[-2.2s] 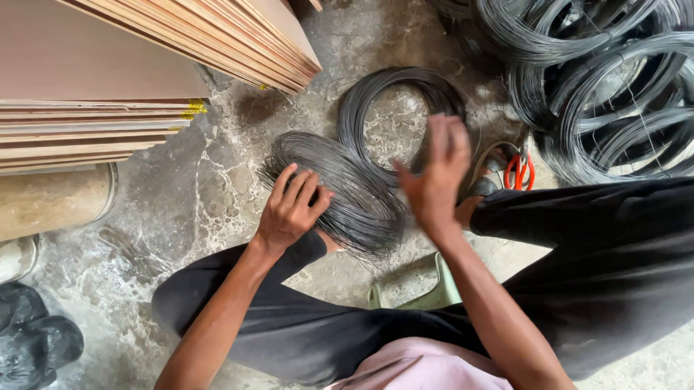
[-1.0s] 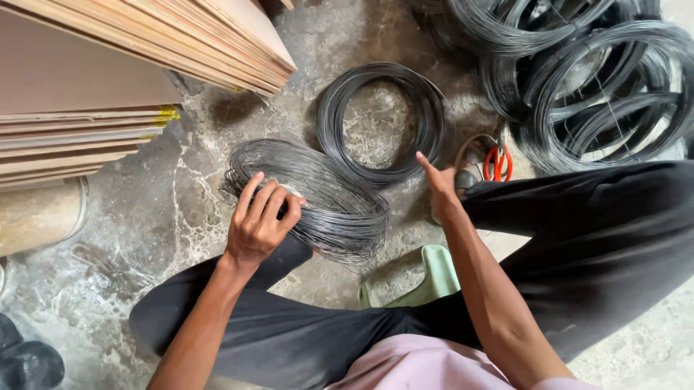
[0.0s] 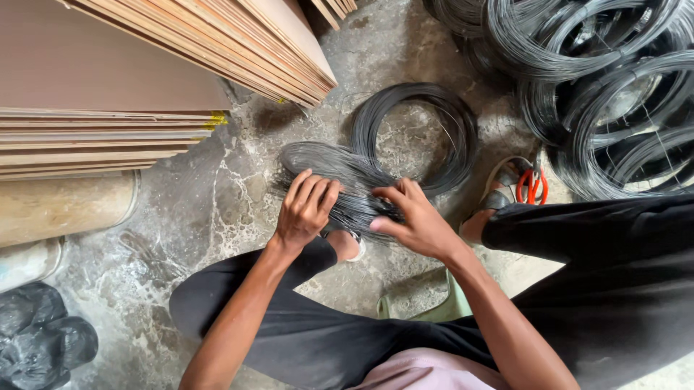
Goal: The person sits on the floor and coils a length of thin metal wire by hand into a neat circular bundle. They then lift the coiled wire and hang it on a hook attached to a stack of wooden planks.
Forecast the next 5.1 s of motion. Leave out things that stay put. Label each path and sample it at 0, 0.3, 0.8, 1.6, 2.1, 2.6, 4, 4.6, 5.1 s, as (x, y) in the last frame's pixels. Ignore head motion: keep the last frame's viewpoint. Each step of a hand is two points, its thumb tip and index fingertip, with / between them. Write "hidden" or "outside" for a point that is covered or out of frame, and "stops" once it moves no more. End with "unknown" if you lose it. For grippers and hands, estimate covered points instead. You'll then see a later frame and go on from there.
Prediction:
loose bundle of thin grey wire loops: (338, 192) (343, 192) (357, 201) (340, 204) (349, 196) (359, 200) (356, 213) (352, 193) (365, 207)
left hand: (339, 188)/(336, 182) (331, 191)/(348, 174) (346, 207)/(346, 210) (328, 202)/(320, 201) (345, 195)/(351, 190) (350, 198)/(342, 196) (351, 214)/(344, 211) (347, 196)/(355, 185) (361, 206)/(352, 203)
right hand: (371, 226)/(373, 197) (365, 227)/(365, 196) (432, 159)/(476, 131) (440, 184)/(440, 193) (378, 191)/(373, 190) (419, 163)/(472, 133) (439, 151)/(435, 153) (369, 206)/(360, 199) (429, 146)/(471, 113)

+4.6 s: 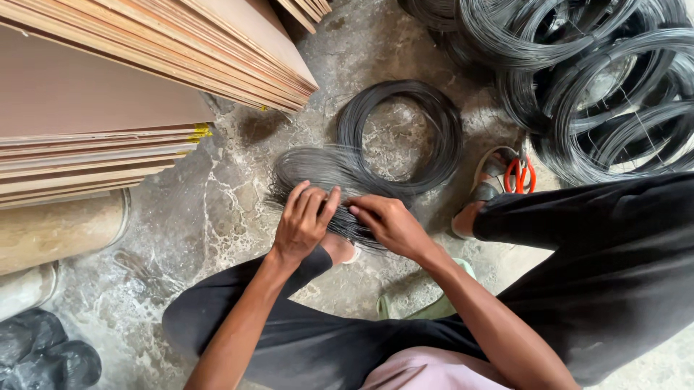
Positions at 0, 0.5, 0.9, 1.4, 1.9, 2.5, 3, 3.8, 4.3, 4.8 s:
loose bundle of thin grey wire loops: (334, 197) (349, 210) (339, 209) (344, 197) (346, 212) (343, 200) (346, 210) (341, 203) (338, 208) (330, 205)
left hand: (329, 200)/(336, 189) (344, 209)/(335, 207) (335, 208)/(332, 209) (337, 198)/(336, 196) (344, 210)/(337, 209) (345, 203)/(336, 202) (342, 206)/(342, 208) (340, 201)/(342, 199) (335, 212)/(337, 206) (328, 211)/(346, 198)
right hand: (352, 209)/(343, 203) (410, 143)/(450, 107) (398, 146)/(394, 141) (356, 212)/(344, 204) (409, 153)/(414, 140) (355, 216)/(344, 206) (413, 157)/(449, 121) (359, 215)/(354, 206) (415, 144)/(440, 122) (362, 191)/(358, 187)

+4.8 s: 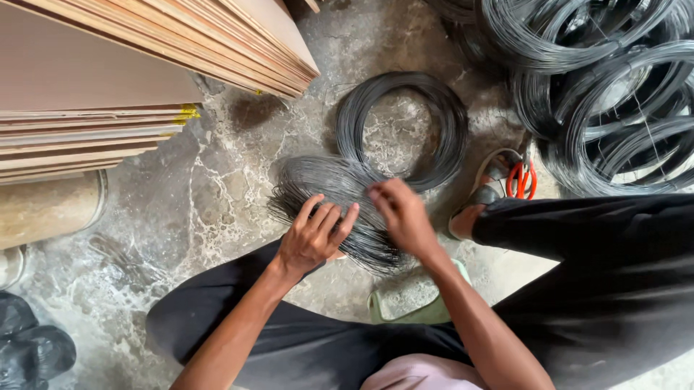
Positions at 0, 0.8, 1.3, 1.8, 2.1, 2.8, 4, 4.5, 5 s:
loose bundle of thin grey wire loops: (339, 213) (344, 212) (334, 199) (352, 206) (347, 201) (347, 198) (347, 215) (337, 214) (349, 210)
left hand: (337, 220)/(357, 207) (344, 214)/(342, 212) (343, 199)/(352, 189) (347, 209)/(346, 203) (339, 205)/(343, 202) (338, 204)/(343, 203) (349, 220)/(341, 215) (339, 215)/(346, 206) (341, 214)/(338, 210)
right hand: (370, 196)/(367, 191) (413, 146)/(417, 145) (365, 210)/(357, 201) (421, 149)/(454, 104) (434, 140)/(455, 118) (426, 133)/(431, 135) (420, 146)/(455, 109) (383, 187)/(379, 179) (429, 147)/(466, 121)

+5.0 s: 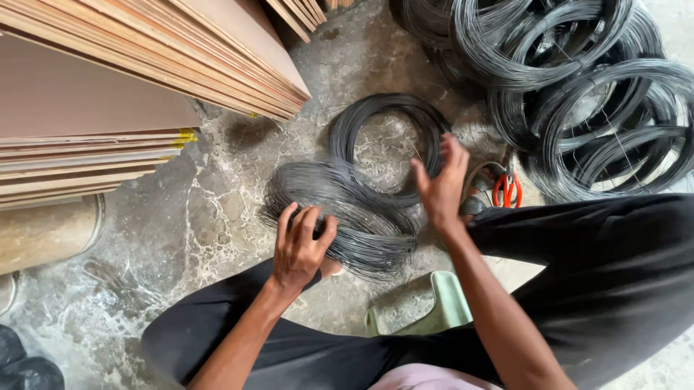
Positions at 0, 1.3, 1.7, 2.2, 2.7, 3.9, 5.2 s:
loose bundle of thin grey wire loops: (339, 219) (351, 217) (348, 218) (342, 211) (338, 224) (342, 216) (343, 236)
left hand: (332, 222)/(328, 219) (340, 216)/(343, 207) (343, 224)/(346, 222) (333, 220)/(339, 221) (341, 232)/(350, 221) (336, 227)/(340, 226) (332, 236)/(343, 226)
right hand: (413, 159)/(446, 134) (357, 229)/(349, 222) (403, 159)/(435, 124) (422, 149)/(435, 142) (366, 209)/(372, 196) (424, 151)/(442, 136) (359, 238)/(359, 233)

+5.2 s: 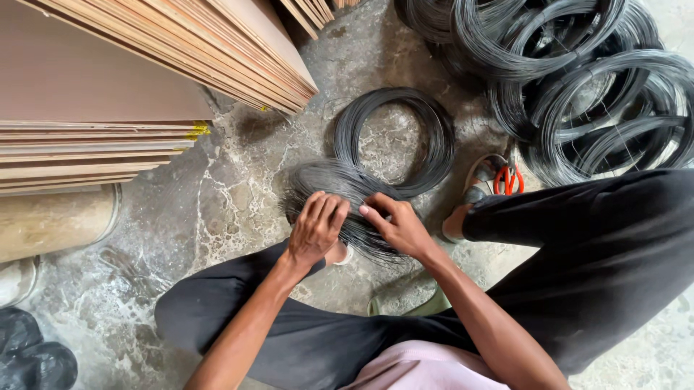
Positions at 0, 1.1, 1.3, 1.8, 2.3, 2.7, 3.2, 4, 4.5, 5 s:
loose bundle of thin grey wire loops: (347, 210) (340, 212) (337, 206) (341, 193) (339, 202) (339, 190) (338, 189) (350, 195) (338, 207) (326, 206)
left hand: (336, 209)/(347, 200) (328, 211)/(329, 210) (331, 206)/(334, 203) (328, 197)/(325, 192) (331, 205)/(327, 201) (333, 196)/(328, 193) (333, 197)/(330, 194) (339, 202)/(337, 196) (329, 214)/(326, 209) (325, 209)/(306, 208)
right hand: (362, 211)/(362, 208) (417, 140)/(409, 141) (380, 177)/(380, 186) (344, 231)/(345, 203) (414, 157)/(417, 160) (437, 159)/(450, 149) (431, 154)/(433, 160) (343, 213)/(347, 211) (337, 265)/(345, 236) (319, 265)/(327, 229)

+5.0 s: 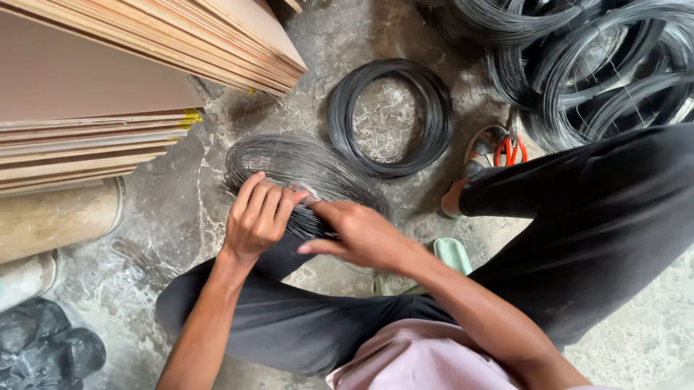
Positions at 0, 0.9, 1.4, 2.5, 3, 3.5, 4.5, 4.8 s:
loose bundle of thin grey wire loops: (306, 190) (307, 200) (326, 185) (316, 189) (321, 189) (326, 185) (316, 190) (323, 185)
left hand: (305, 193)/(285, 193) (300, 194)/(283, 189) (319, 181)/(313, 171) (311, 187)/(298, 185) (316, 183)/(308, 179) (320, 184)/(313, 178) (308, 193)/(302, 190) (315, 186)/(311, 185)
right hand: (302, 251)/(310, 213) (407, 113)/(396, 109) (333, 191)/(331, 190) (395, 141)/(405, 120) (355, 158)/(350, 158) (339, 187)/(335, 180) (439, 145)/(442, 148) (395, 133)/(404, 123)

